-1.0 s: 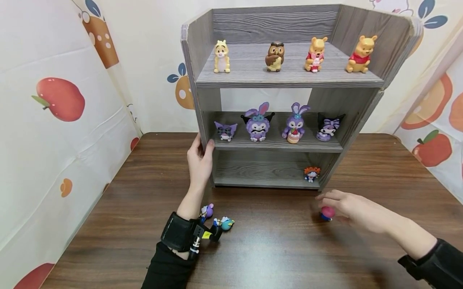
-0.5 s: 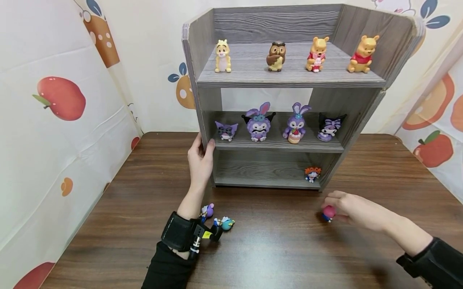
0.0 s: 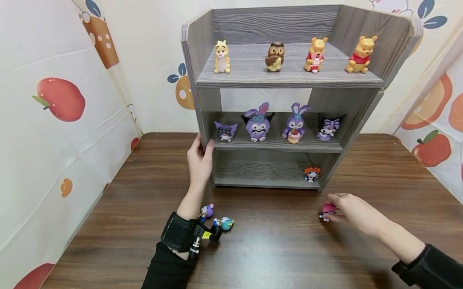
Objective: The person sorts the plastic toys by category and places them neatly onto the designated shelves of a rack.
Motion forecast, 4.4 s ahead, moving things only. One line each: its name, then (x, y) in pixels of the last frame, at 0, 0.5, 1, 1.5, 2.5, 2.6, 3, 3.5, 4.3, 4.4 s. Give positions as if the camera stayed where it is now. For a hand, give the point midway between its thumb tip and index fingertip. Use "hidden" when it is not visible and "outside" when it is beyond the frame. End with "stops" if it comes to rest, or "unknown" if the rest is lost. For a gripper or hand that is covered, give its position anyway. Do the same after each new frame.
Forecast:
small figurine with pink hat: (327, 212) (327, 212) (318, 207) (297, 191) (289, 171) stops
right hand: (329, 217) (328, 216) (319, 210) (298, 192) (289, 171) (290, 171) (289, 173) (288, 172) (317, 156) (332, 148)

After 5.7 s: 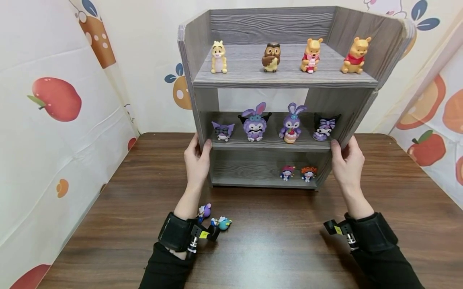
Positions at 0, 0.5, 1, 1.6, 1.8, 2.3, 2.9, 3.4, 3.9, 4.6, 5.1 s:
small figurine with purple hat: (204, 212) (204, 212) (204, 212) (204, 212) (204, 212) (205, 212) (203, 214) (206, 203) (229, 186) (258, 178) (261, 175)
left hand: (205, 134) (198, 130) (206, 139) (224, 188) (217, 202) (209, 212) (208, 216) (210, 202) (232, 183) (259, 177) (261, 173)

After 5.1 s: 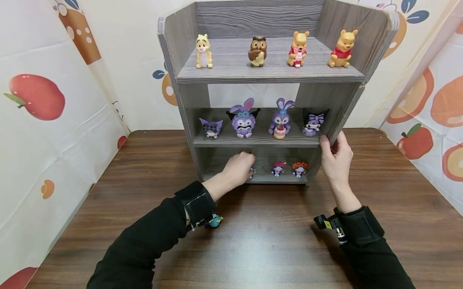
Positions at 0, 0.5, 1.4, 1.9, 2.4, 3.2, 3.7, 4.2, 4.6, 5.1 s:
small figurine with teal hat: (214, 222) (214, 222) (214, 222) (214, 222) (214, 222) (214, 222) (217, 220) (219, 219) (221, 213) (227, 204)
left hand: (252, 170) (257, 166) (257, 167) (256, 169) (255, 168) (237, 211) (219, 224) (215, 227) (218, 219) (230, 207)

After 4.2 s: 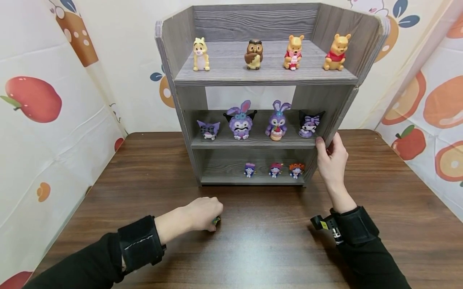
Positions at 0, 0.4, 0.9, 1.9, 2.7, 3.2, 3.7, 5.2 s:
small figurine with teal hat: (216, 220) (219, 214) (225, 205) (223, 209) (224, 206) (223, 201) (223, 176) (224, 169)
left hand: (212, 228) (216, 221) (227, 209) (224, 212) (225, 210) (226, 203) (223, 177) (220, 172)

